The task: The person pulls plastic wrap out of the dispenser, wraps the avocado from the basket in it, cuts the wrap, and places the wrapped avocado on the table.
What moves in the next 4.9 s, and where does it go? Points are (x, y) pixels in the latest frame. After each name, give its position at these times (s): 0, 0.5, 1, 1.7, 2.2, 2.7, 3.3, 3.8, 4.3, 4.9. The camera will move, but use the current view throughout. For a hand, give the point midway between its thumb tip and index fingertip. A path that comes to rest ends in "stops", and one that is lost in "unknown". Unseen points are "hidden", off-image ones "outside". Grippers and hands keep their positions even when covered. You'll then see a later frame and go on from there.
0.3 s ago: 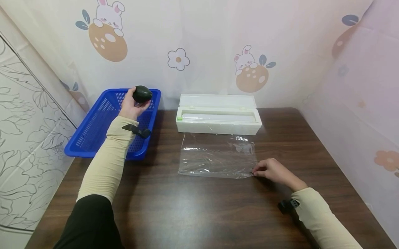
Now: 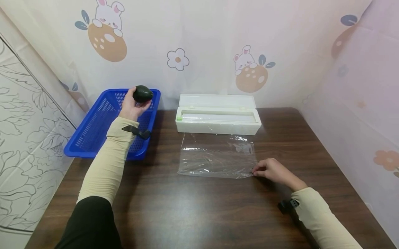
dark green avocado: (143, 94) (146, 94) (152, 96) (158, 96) (163, 97) (169, 102) (176, 109) (180, 112) (186, 117) (193, 125)
left hand: (143, 90) (146, 89) (152, 91) (158, 91) (163, 93) (171, 97) (178, 103) (183, 107) (188, 111) (196, 120)

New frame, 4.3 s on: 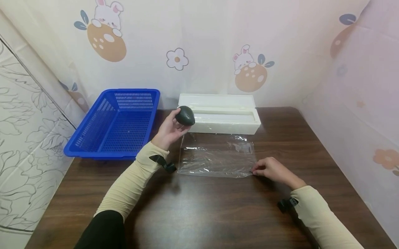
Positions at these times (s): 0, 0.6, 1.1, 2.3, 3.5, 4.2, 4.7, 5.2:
dark green avocado: (185, 116) (192, 125) (196, 130) (206, 136) (217, 139) (220, 141) stops
left hand: (188, 111) (195, 120) (200, 126) (211, 130) (225, 139) stops

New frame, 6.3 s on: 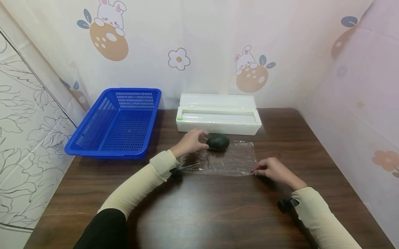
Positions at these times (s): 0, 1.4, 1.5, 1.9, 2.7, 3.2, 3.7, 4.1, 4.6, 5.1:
clear plastic wrap sheet: (218, 157) (218, 157) (218, 157) (218, 157) (219, 155) (220, 152) (221, 148) (222, 145) (222, 142) (221, 140)
left hand: (214, 141) (194, 167) (194, 169) (191, 173) (191, 170) (189, 165) (191, 157) (193, 151) (193, 145) (194, 139)
right hand: (261, 173) (262, 173) (262, 173) (261, 173) (265, 173) (267, 169) (269, 162) (270, 156) (269, 149) (269, 145)

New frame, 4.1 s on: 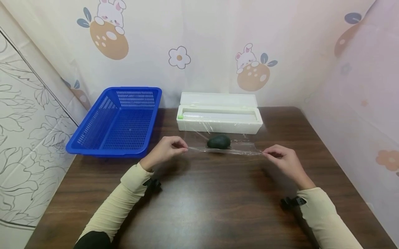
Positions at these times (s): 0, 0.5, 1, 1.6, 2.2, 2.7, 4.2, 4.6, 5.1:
clear plastic wrap sheet: (222, 145) (222, 142) (222, 140) (222, 139) (222, 138) stops
left hand: (193, 151) (194, 144) (194, 138) (195, 132) (194, 128) (192, 124) (193, 124) (193, 126) (192, 133)
right hand: (271, 155) (270, 149) (270, 144) (267, 141) (268, 137) (265, 133) (260, 131) (261, 136) (255, 139)

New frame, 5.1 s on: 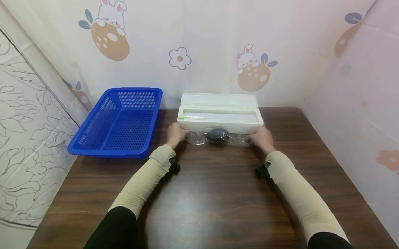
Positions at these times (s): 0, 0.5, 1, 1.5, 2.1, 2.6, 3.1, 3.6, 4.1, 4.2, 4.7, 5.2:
left hand: (193, 133) (195, 131) (194, 128) (191, 126) (214, 128) (217, 129) (218, 128) (224, 129) (227, 132) stops
right hand: (256, 139) (258, 136) (258, 132) (261, 132) (241, 129) (236, 129) (234, 129) (235, 129) (235, 128) (231, 131) (226, 134) (226, 133)

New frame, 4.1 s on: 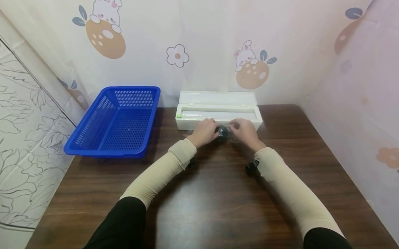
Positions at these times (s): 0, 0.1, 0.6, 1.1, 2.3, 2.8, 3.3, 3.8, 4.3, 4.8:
right hand: (234, 126) (230, 129) (225, 132) stops

